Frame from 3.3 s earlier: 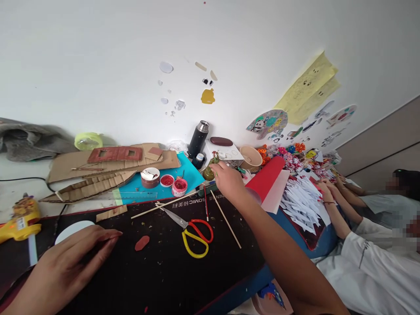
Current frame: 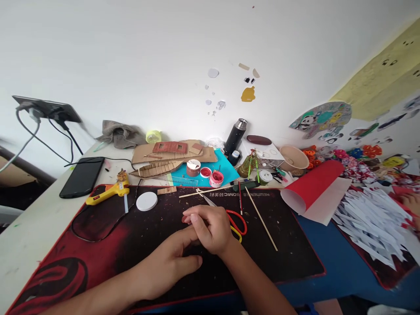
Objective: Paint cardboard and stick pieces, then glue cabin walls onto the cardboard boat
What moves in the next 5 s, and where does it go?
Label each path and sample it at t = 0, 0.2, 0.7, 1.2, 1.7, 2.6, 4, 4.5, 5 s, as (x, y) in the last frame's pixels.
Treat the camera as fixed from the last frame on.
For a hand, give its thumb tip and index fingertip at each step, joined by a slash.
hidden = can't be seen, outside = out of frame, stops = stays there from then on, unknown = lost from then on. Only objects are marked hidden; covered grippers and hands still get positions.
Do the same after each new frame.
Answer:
small red oval cardboard piece: (184, 219) (184, 219) (184, 219) (184, 219) (189, 214) (179, 216) (211, 155) (209, 158) (209, 158)
scissors with red and yellow handles: (226, 216) (226, 216) (226, 216) (223, 213) (225, 214) (238, 217) stops
left hand: (202, 266)/(224, 238) (202, 263)/(222, 243) (172, 186)/(171, 183) (188, 232)/(188, 210) (184, 222)/(186, 219) (176, 219)/(178, 218) (210, 158)/(208, 157) (187, 141)/(188, 136) (170, 157)/(170, 147)
right hand: (192, 213)/(182, 217) (201, 211)/(189, 216) (226, 218)/(215, 230) (227, 219)/(218, 228) (211, 231)/(208, 226) (213, 230)/(208, 229) (207, 227)/(202, 229) (209, 225)/(202, 230) (210, 224)/(203, 229)

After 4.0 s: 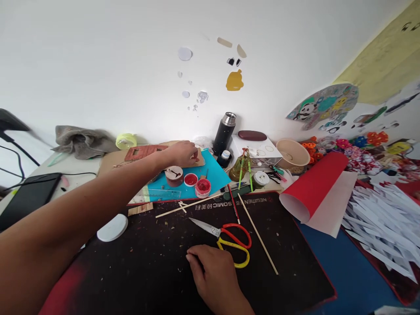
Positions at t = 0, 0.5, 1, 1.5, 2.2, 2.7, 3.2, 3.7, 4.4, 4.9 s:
red cardboard panel with two windows: (141, 153) (141, 153) (150, 153) (150, 157) (148, 240) (145, 236) (146, 250) (166, 236) (161, 241) (159, 242)
left hand: (196, 162)/(194, 160) (167, 144)/(169, 137) (149, 164)/(151, 151) (150, 172)/(153, 144) (151, 251)/(162, 209) (116, 225)/(124, 231) (115, 239)/(128, 244) (100, 210)/(106, 192) (111, 191)/(108, 199) (91, 184)/(93, 188)
right hand: (191, 254)/(185, 256) (192, 253)/(185, 258) (193, 252)/(186, 257) (189, 250)/(184, 253) (182, 229)/(180, 238) (191, 228)/(189, 234) (188, 238)/(182, 241) (200, 235)/(196, 242) (196, 237)/(192, 241) (196, 240)/(191, 243)

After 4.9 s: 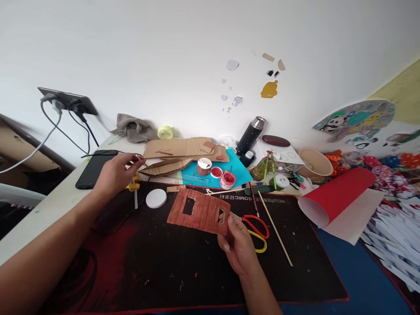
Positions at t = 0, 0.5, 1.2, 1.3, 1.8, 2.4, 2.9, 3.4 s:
red cardboard panel with two windows: (199, 212) (200, 212) (199, 214) (199, 213) (207, 213) (200, 222) (194, 228) (190, 229)
cardboard boat hull: (167, 166) (168, 166) (167, 162) (156, 155) (176, 229) (183, 233) stops
left hand: (144, 161)/(143, 165) (164, 156)/(159, 159) (164, 169)/(160, 161) (154, 165)/(147, 155) (175, 237)/(181, 216) (165, 196)/(168, 175) (179, 251)/(196, 208) (173, 185)/(173, 179)
right hand: (228, 216)/(220, 221) (228, 216)/(218, 218) (227, 216)/(217, 218) (227, 216)/(217, 218) (234, 217)/(226, 224) (228, 223)/(221, 231) (222, 225)/(214, 231) (230, 222)/(221, 228)

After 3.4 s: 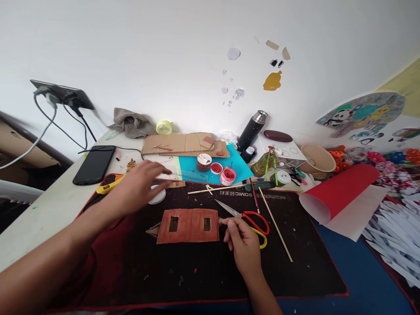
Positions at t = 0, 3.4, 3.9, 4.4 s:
green paintbrush: (268, 164) (260, 162) (236, 195) (227, 207)
short wooden stick: hidden (169, 168) (177, 165) (179, 172)
left hand: (171, 181)/(171, 175) (171, 183)/(170, 174) (180, 174)/(178, 173) (182, 182)/(181, 181)
right hand: (230, 218)/(221, 224) (272, 171)/(263, 165) (261, 182)/(248, 187) (216, 204)/(214, 214)

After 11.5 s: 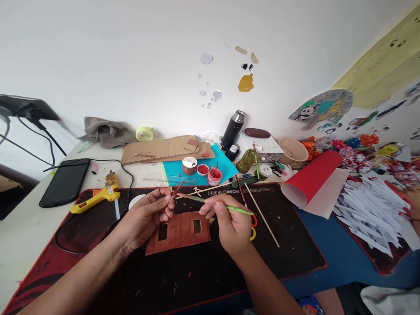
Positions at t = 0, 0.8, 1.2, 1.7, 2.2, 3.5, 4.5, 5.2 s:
green paintbrush: (220, 205) (219, 197) (220, 195) (207, 199) (195, 197) (207, 204) (225, 206) (219, 203)
short wooden stick: (178, 189) (177, 191) (180, 193) (165, 184) (175, 191) (182, 202) (169, 187) (167, 188)
left hand: (176, 199)/(168, 196) (179, 201)/(168, 196) (180, 203)/(171, 197) (175, 195)/(169, 194) (186, 201)/(179, 201) (174, 199)/(171, 199) (163, 190)/(160, 191) (156, 190)/(155, 192)
right hand: (217, 198)/(204, 201) (221, 195)/(208, 197) (222, 193)/(210, 193) (197, 199)/(190, 197) (182, 204)/(181, 205) (198, 208)/(193, 213) (228, 205)/(211, 202) (219, 199)/(205, 202)

